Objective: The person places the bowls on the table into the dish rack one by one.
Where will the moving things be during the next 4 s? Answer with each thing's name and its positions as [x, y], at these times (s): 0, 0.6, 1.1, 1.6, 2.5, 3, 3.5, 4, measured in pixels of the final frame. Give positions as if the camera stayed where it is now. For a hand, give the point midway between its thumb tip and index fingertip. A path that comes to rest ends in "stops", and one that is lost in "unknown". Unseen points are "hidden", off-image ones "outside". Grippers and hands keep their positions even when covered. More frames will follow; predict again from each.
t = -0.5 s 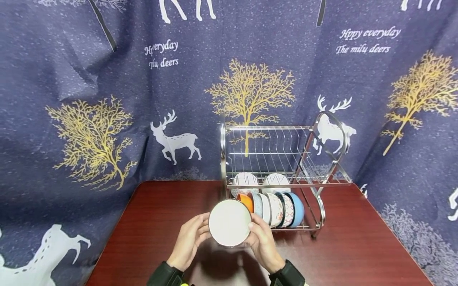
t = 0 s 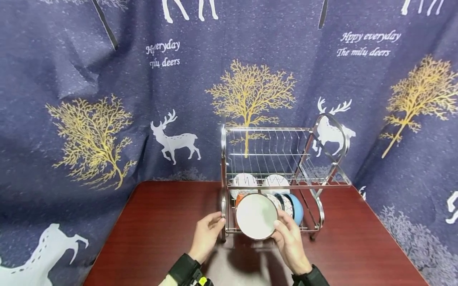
white bowl with dark rim: [257, 216] [286, 211] [301, 208] [308, 206] [301, 208] stops
right hand: [272, 218] [301, 216] [311, 216] [308, 214] [302, 214] [306, 214] [305, 215] unknown

